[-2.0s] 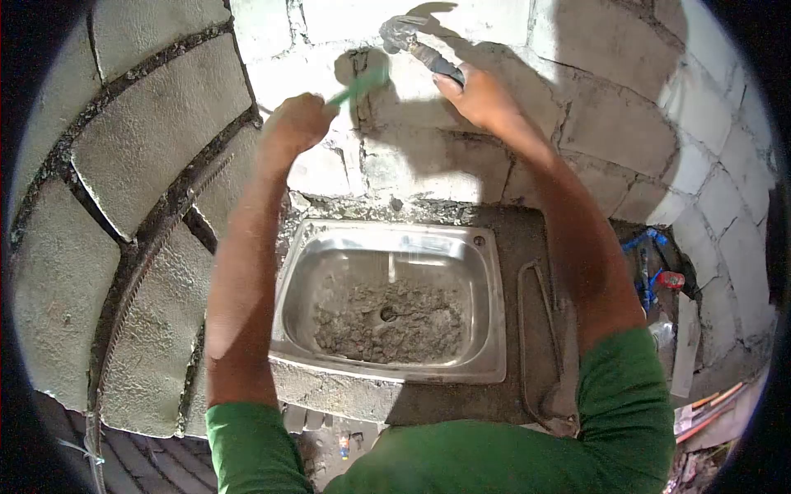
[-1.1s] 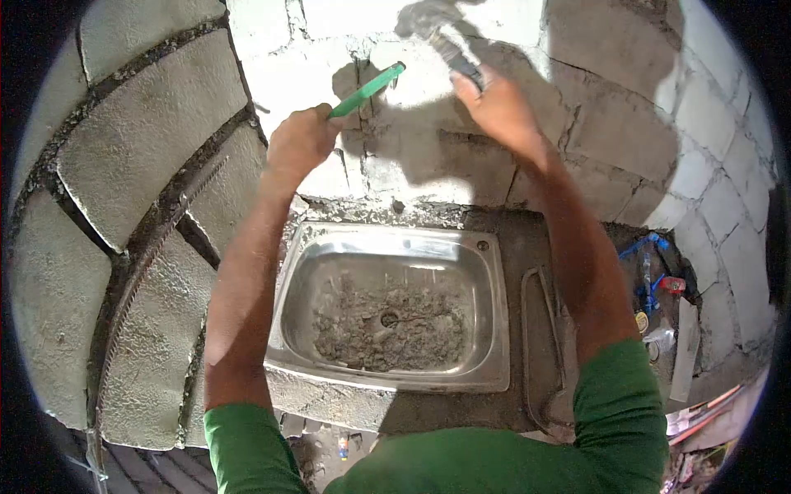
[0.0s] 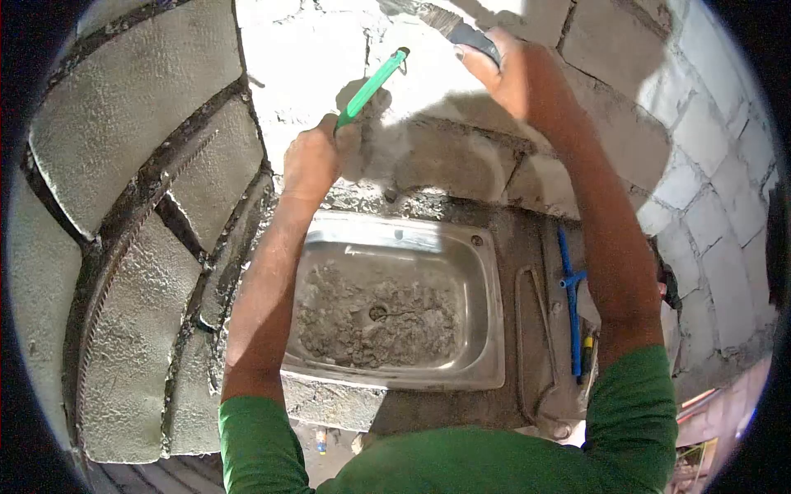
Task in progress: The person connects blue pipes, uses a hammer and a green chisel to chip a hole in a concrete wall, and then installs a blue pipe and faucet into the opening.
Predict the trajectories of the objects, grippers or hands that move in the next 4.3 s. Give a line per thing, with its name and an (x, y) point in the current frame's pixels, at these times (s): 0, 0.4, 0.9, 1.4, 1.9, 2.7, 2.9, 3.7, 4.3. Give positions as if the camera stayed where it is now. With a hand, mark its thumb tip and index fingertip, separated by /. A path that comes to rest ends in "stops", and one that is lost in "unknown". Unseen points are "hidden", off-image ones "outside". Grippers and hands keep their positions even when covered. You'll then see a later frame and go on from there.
claw hammer with black grip: (455, 28) (479, 32) (517, 62) (458, 107) (498, 66) (534, 50) (491, 61) (529, 151) (521, 260)
green chisel: (366, 94) (381, 83) (377, 75) (368, 90) (378, 105) (388, 69) (387, 67) (362, 118) (256, 251)
left hand: (350, 126)/(336, 129) (348, 107)/(338, 110) (347, 109)/(331, 102) (336, 108)/(318, 109) (361, 141)/(345, 140) (355, 110)/(339, 103) (356, 103)/(340, 96) (325, 155)/(309, 163) (326, 227)/(317, 202)
right hand: (460, 62)/(479, 46) (469, 61)/(490, 57) (507, 94)/(524, 92) (457, 125)/(471, 127) (489, 97)/(501, 92) (498, 75)/(523, 65) (488, 89)/(504, 81) (533, 182)/(539, 174) (517, 250)/(526, 250)

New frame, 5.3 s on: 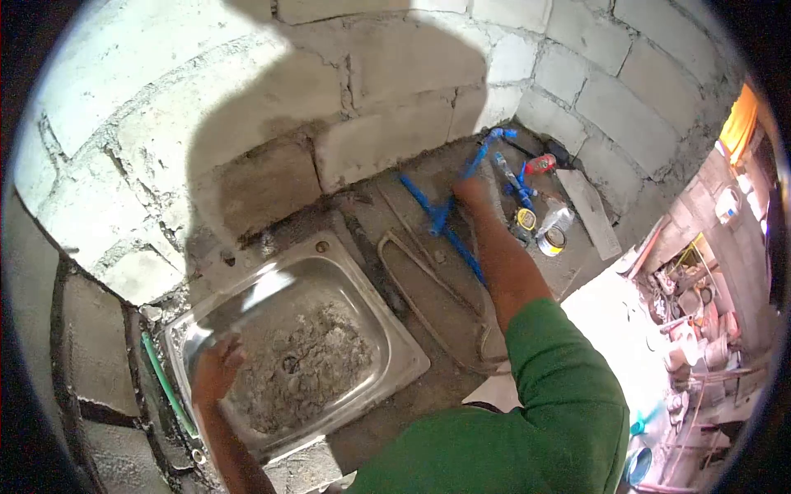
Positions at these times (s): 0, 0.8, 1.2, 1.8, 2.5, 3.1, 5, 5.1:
blue pipe with elbow fitting: (471, 169) (222, 171) (108, 230) (91, 230) (123, 230) (132, 220) (137, 228) (138, 230)
left hand: (243, 356)/(234, 337) (121, 148)/(106, 100) (89, 140)/(83, 134) unknown
right hand: (448, 179)/(461, 187) (283, 164)/(293, 157) (173, 239)/(185, 224) (187, 237)/(195, 223) (205, 251)/(224, 252) (199, 244)/(214, 233) (70, 151)/(85, 154) (70, 153)/(85, 155)

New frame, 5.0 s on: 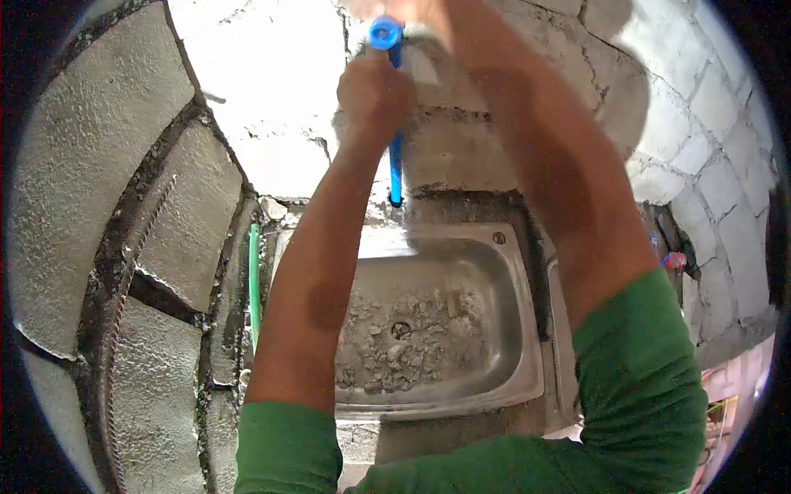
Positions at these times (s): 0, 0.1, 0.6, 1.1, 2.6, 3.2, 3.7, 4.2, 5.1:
blue pipe with elbow fitting: (395, 117) (395, 120) (395, 123) (397, 135) (400, 119) (396, 146) (398, 156) (399, 164) (399, 164)
left hand: (404, 77)/(386, 73) (405, 76)/(385, 74) (397, 85)/(387, 83) (396, 125)/(387, 125) (397, 134)/(386, 124) (401, 155)/(394, 157) (399, 154)/(392, 148) (358, 151)/(349, 125) (389, 408)/(336, 405)
right hand: outside outside outside (371, 67)/(390, 60) (348, 59)/(362, 59) (358, 90)/(365, 102) (387, 142)/(394, 107) (659, 273)/(660, 255) (665, 359)/(658, 357)

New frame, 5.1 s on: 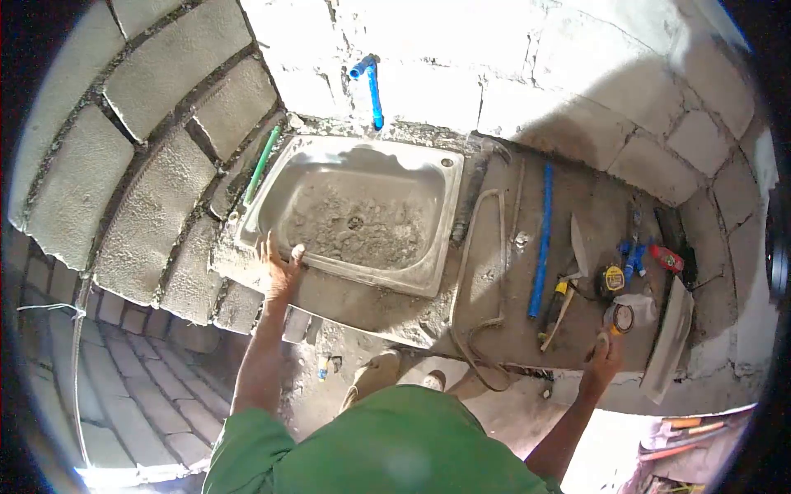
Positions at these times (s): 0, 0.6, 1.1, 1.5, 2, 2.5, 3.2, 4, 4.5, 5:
blue pipe with elbow fitting: (374, 94) (374, 94) (371, 89) (375, 75) (374, 74) (385, 80) (371, 78) (374, 95) stops
left hand: (301, 247)/(269, 230) (300, 190)/(290, 181) (366, 85)/(362, 80) (373, 88)/(372, 83) (372, 87)/(371, 84) (370, 87)/(366, 79) (374, 89)/(373, 85) (373, 91)/(364, 80) (315, 206)/(303, 182) (300, 242)/(290, 234)
right hand: (605, 336)/(598, 332) (597, 334)/(599, 334) (387, 99)/(403, 87) (339, 74)/(356, 61) (341, 66)/(359, 57) (336, 29)/(341, 39) (348, 81)/(357, 66) (569, 205)/(586, 195) (630, 340)/(626, 351) (596, 345)/(610, 338)

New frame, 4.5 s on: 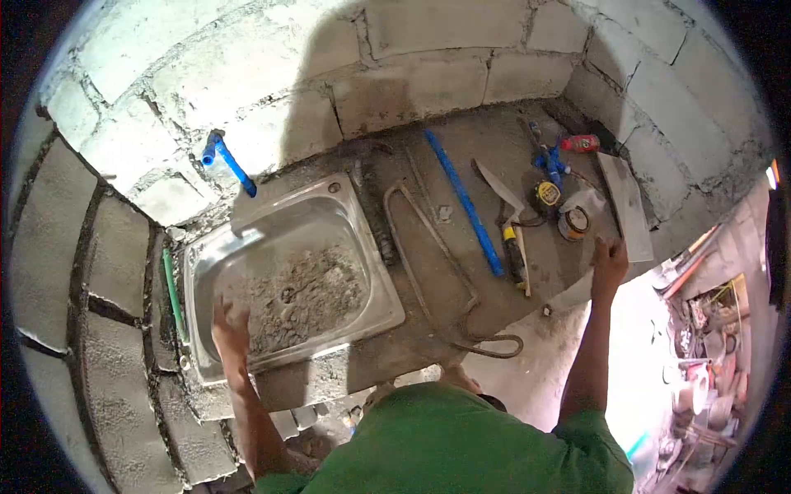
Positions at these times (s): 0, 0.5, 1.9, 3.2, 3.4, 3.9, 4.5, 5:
left hand: (245, 309)/(220, 293) (256, 353)/(242, 350) (253, 347)/(237, 343) (254, 342)/(237, 340) (254, 340)/(238, 335) (298, 192)/(284, 177) (211, 231)/(204, 220) (213, 162)/(198, 151)
right hand: (599, 236)/(601, 247) (568, 257)/(575, 242) (566, 246)/(567, 244) stops

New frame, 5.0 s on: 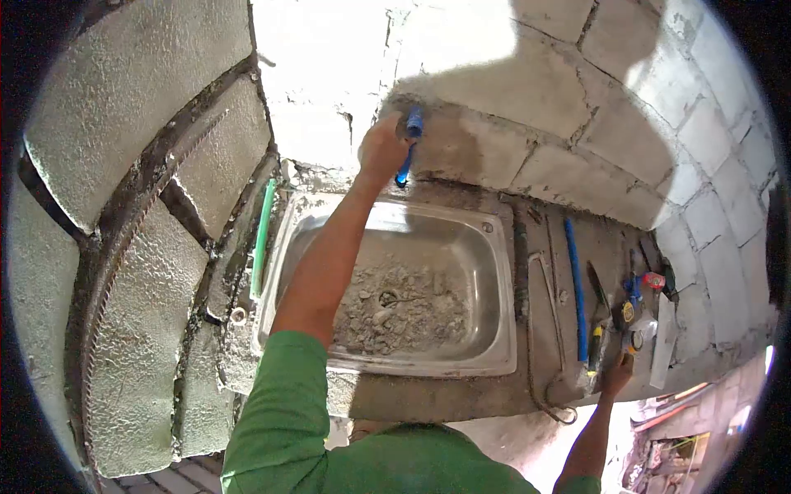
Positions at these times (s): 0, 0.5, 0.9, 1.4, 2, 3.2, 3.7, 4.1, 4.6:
blue pipe with elbow fitting: (408, 148) (410, 142) (409, 148) (409, 148) (409, 148) (409, 148) (409, 142) (407, 137) (403, 128)
blue plastic faucet: (634, 289) (634, 289) (634, 289) (634, 289) (634, 289) (439, 207) (451, 169) (443, 162) (454, 153)
left hand: (411, 135)/(402, 113) (424, 140)/(411, 107) (388, 157)/(366, 121) (375, 354)/(342, 332) (396, 360)/(356, 341) (451, 222)/(432, 196) (396, 147)/(389, 122) (402, 134)/(398, 114) (396, 116)/(401, 120)
right hand: (623, 352)/(623, 353) (622, 350)/(621, 352) (625, 353)/(626, 356) (653, 337)/(653, 337) (635, 275)/(636, 265) (454, 251)/(472, 206) (421, 180)/(436, 150) (413, 168)/(424, 146) (398, 157)/(422, 154)

